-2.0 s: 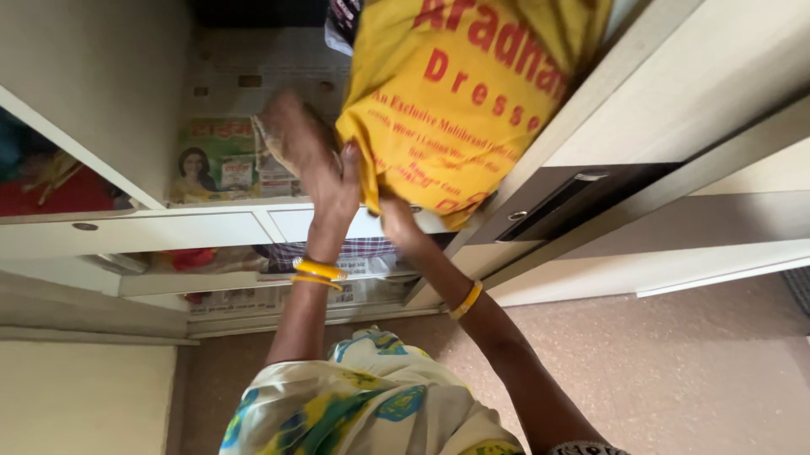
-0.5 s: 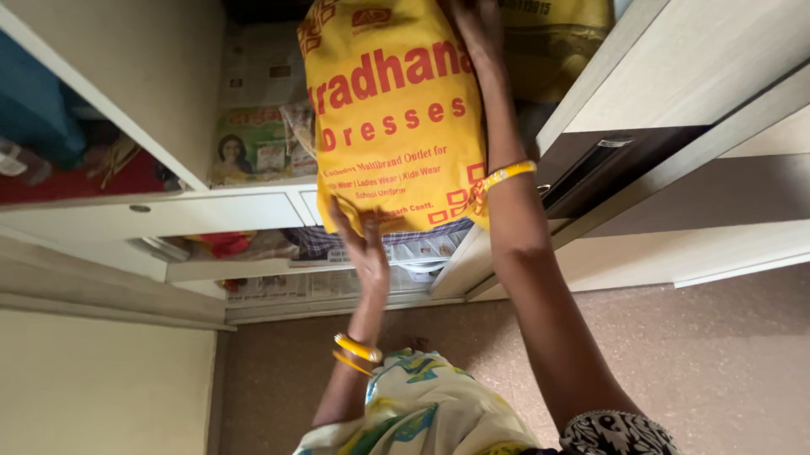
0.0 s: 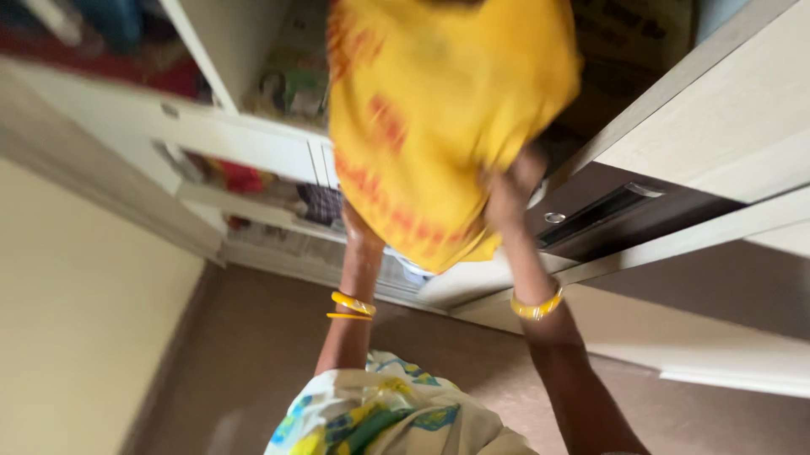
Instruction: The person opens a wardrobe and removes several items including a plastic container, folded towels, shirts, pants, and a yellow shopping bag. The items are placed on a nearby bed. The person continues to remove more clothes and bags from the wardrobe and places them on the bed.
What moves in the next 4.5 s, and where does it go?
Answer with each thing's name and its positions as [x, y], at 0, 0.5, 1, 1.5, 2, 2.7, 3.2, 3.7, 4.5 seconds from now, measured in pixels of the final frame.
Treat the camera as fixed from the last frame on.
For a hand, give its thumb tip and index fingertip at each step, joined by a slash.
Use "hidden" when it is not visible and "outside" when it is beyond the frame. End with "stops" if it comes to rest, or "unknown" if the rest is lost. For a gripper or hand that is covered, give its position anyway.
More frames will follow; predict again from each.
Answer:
yellow shopping bag with red lettering: [443, 126] [300, 344] outside outside outside outside outside outside outside
left hand: [342, 194]/[366, 175] [286, 368]/[293, 340] outside outside outside outside outside outside unknown
right hand: [488, 165]/[493, 153] [398, 379]/[376, 379] outside outside outside outside outside outside outside

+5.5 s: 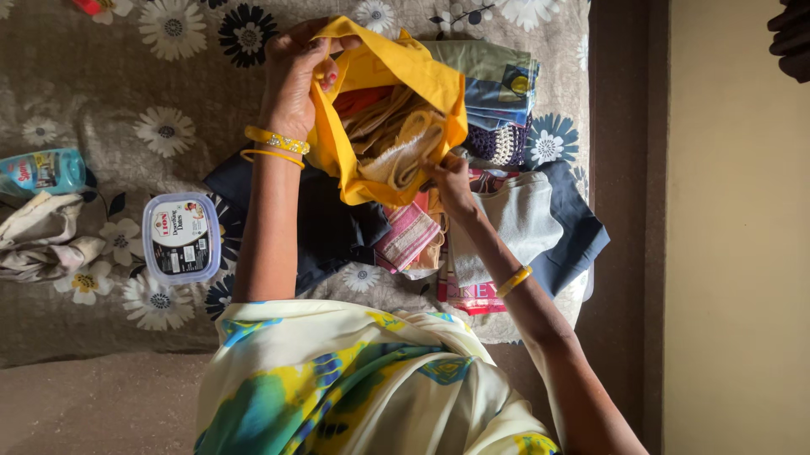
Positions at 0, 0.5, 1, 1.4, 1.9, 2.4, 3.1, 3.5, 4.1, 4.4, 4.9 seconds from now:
yellow shopping bag with red lettering: [380, 114] [368, 64] [386, 42] [384, 113] [390, 153] [426, 149] hidden hidden hidden hidden hidden
left hand: [324, 37]/[337, 27] outside outside [405, 94]/[415, 77] [435, 171]/[429, 141] [507, 295]/[508, 263] outside outside outside outside outside
right hand: [423, 161]/[420, 160] [413, 132]/[421, 119] [485, 124]/[476, 130] [453, 189]/[454, 192] [454, 225]/[451, 231] [535, 322]/[528, 323] outside outside outside outside outside

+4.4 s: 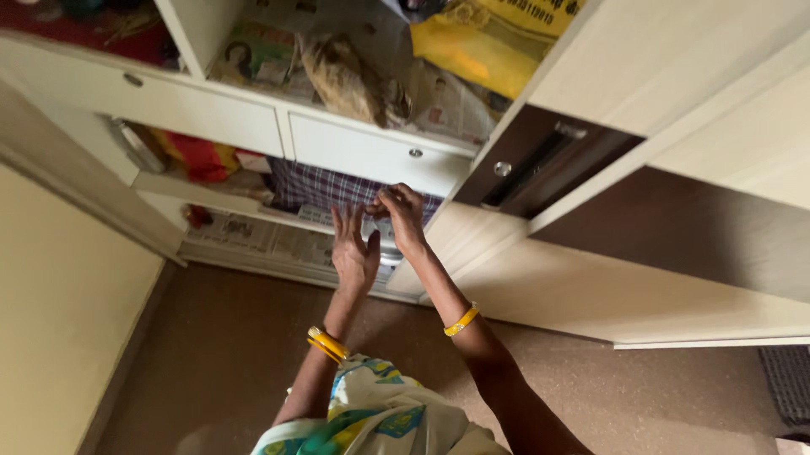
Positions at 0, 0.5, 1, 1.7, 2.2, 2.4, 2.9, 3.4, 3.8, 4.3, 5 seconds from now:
black printed plastic bag: [418, 6] [418, 6] outside [392, 5] [308, 62] [280, 64] [316, 92] [315, 97] [307, 96] [286, 115] [331, 134]
folded white bag with green and blue lettering: hidden hidden hidden hidden hidden hidden hidden outside outside outside [245, 47]
crumpled beige cloth: [352, 82] [339, 69] [347, 55] [341, 29] [359, 14] [369, 7] stops
left hand: [376, 231]/[360, 203] [380, 102]/[361, 53] [381, 98]/[376, 63] [386, 93]/[354, 48] [288, 70]/[287, 58] [267, 87]/[257, 79] [284, 99]/[280, 95] [278, 99]/[283, 92] [269, 86]/[277, 77] [251, 112]/[262, 104] [255, 113]/[252, 105]
right hand: [382, 192]/[381, 199] [395, 85]/[396, 86] outside [422, 7]/outside [373, 55]/[358, 36] [319, 81]/[298, 53] outside outside/[414, 4] [362, 8]/[366, 9] [368, 11]/[367, 10] [276, 120]/[261, 96]

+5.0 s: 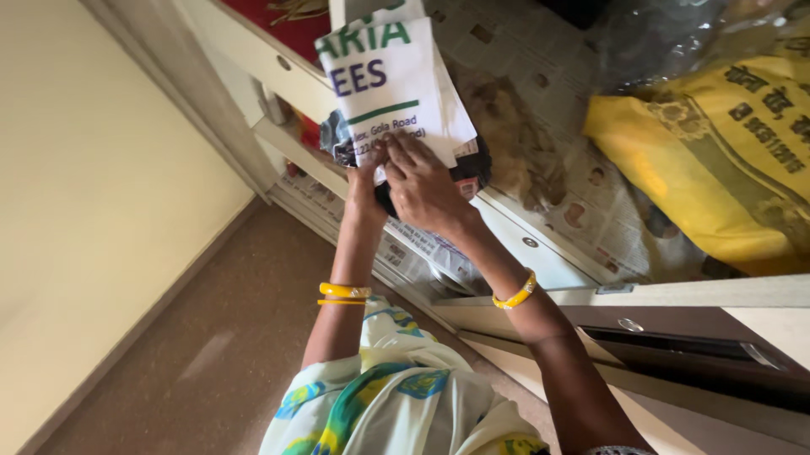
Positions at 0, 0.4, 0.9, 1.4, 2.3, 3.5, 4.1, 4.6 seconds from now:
black printed plastic bag: [443, 177] [442, 185] [451, 185] [458, 184] [422, 245] [444, 264] [435, 265] [431, 263]
folded white bag with green and blue lettering: [392, 86] [415, 97] [418, 94] [427, 96] [354, 174] [381, 189] [364, 192] [354, 194]
clear plastic bag: [664, 38] [664, 38] [629, 42] [641, 42] [593, 86] [676, 48] stops
crumpled beige cloth: [516, 142] [516, 142] [516, 142] [516, 142] [516, 142] [499, 72] [518, 70] [549, 72]
left hand: [374, 153]/[375, 137] [406, 152]/[394, 133] [413, 154]/[399, 138] [421, 156]/[396, 138] [372, 229]/[355, 208] [394, 246]/[373, 224] [384, 251]/[366, 229] [372, 252]/[352, 229]
right hand: [391, 179]/[387, 149] [552, 25]/[554, 7] [632, 46]/[668, 20] [625, 70]/[632, 64] [551, 106]/[567, 98] [529, 72]/[531, 65] [548, 73]/[554, 66] [562, 78]/[581, 65]

